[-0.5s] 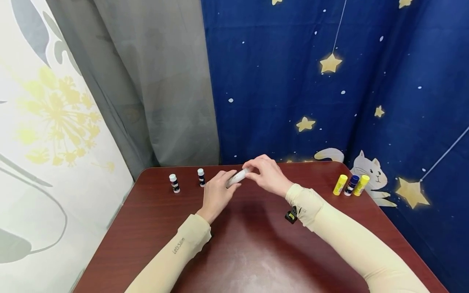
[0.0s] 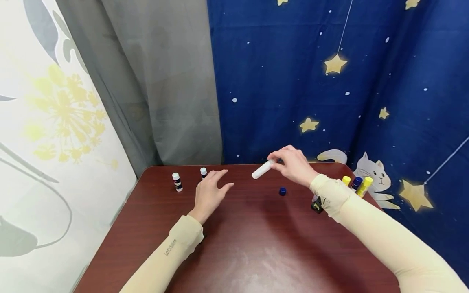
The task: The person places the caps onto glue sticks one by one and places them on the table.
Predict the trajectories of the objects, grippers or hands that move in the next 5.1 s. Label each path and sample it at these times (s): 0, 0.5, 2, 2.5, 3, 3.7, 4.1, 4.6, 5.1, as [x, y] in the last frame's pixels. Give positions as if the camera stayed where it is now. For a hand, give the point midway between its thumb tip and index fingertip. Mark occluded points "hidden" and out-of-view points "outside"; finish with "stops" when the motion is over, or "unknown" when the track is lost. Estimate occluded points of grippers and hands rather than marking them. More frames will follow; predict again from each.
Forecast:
white glue stick: [262, 170] [294, 166] [330, 186] [331, 187] [331, 188] hidden hidden hidden hidden
clear plastic cap: [270, 164] [302, 158] hidden hidden hidden hidden hidden hidden hidden
left hand: [226, 178] [220, 180] [222, 183] [222, 182] [217, 176] [183, 158] [173, 163] [174, 173] [175, 180]
right hand: [266, 164] [296, 158] [329, 178] [330, 179] [328, 172] [316, 173] [315, 180] [316, 186] [315, 186]

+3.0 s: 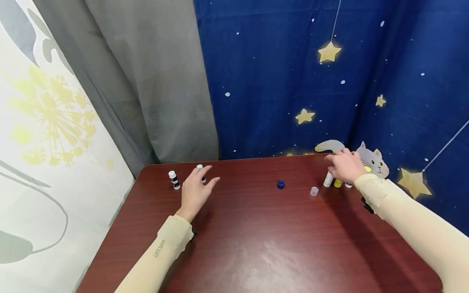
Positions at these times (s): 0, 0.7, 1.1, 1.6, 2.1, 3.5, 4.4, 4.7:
navy and white glue stick: [174, 180] [174, 180] [174, 180] [174, 180] [175, 181] [173, 175] [182, 170] [184, 170]
left hand: [211, 172] [177, 156] [168, 161] [170, 172] [172, 178] [171, 171] [182, 169] [184, 169]
right hand: [324, 165] [312, 166] [312, 173] [312, 179] [311, 179] [295, 170] [274, 182] [274, 186]

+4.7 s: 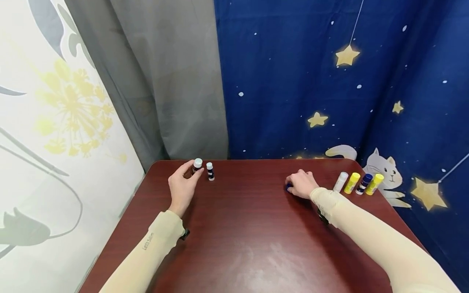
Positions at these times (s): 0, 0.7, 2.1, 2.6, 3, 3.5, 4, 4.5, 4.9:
navy and white glue stick: [196, 166] [196, 168] [216, 169] [225, 169] [231, 169] [239, 172] [245, 175] stops
blue plastic cap: [289, 186] [288, 185] [295, 160] [287, 159] [279, 161] [268, 164] [260, 168] [257, 172] [254, 173]
left hand: [195, 165] [196, 166] [216, 166] [225, 166] [231, 167] [238, 171] [244, 174] stops
right hand: [283, 188] [281, 186] [289, 160] [281, 159] [273, 161] [262, 163] [255, 168] [251, 172] [249, 173]

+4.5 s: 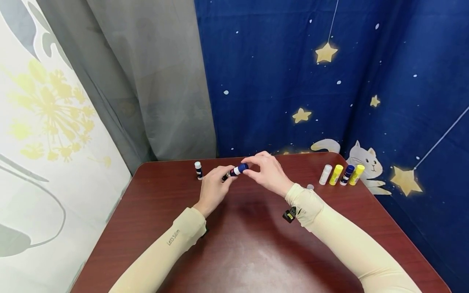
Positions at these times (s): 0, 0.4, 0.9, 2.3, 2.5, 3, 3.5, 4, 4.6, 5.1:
navy and white glue stick: [234, 173] [233, 173] [233, 174] [235, 166] [248, 160] [278, 156] [298, 161] [311, 171] [313, 175] [314, 176]
blue plastic cap: [243, 168] [241, 169] [240, 170] [245, 159] [257, 152] [285, 148] [304, 153] [314, 162] [316, 167] [317, 167]
left hand: [232, 173] [232, 173] [232, 173] [218, 169] [212, 168] [208, 168] stops
right hand: [238, 168] [237, 169] [236, 171] [240, 160] [252, 153] [280, 149] [300, 154] [309, 163] [311, 168] [312, 168]

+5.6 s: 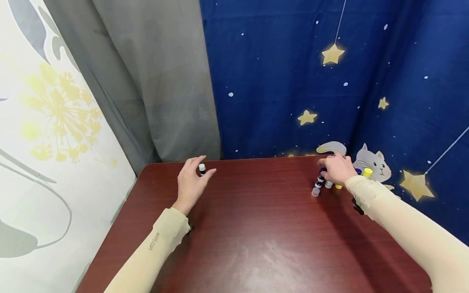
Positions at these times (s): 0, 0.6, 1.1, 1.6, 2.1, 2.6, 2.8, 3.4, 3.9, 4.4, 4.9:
clear plastic cap: [315, 192] [315, 192] [315, 192] [315, 192] [315, 192] [317, 192] [316, 192] [314, 192] [306, 177] [296, 163] [282, 158]
left hand: [206, 163] [197, 159] [199, 168] [200, 172] [199, 173] [195, 167] [195, 164] [194, 166] [195, 169] [201, 170] [210, 166]
right hand: [316, 170] [304, 175] [307, 187] [309, 190] [310, 191] [311, 192] [312, 193] [309, 192] [300, 176] [290, 164] [277, 158]

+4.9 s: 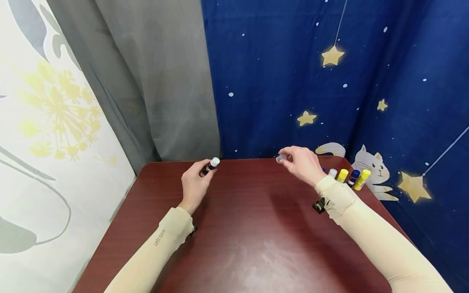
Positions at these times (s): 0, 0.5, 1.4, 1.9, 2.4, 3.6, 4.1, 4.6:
navy and white glue stick: [210, 167] [220, 169] [237, 175] [238, 175] [238, 176] [238, 177] [241, 171] [265, 160]
clear plastic cap: [281, 158] [269, 158] [251, 167] [250, 168] [248, 171] [245, 173] [249, 164] [271, 153]
left hand: [209, 166] [220, 167] [236, 175] [238, 176] [239, 176] [237, 176] [234, 175] [230, 175]
right hand: [276, 158] [264, 158] [245, 168] [244, 169] [243, 172] [239, 173] [242, 164] [265, 154]

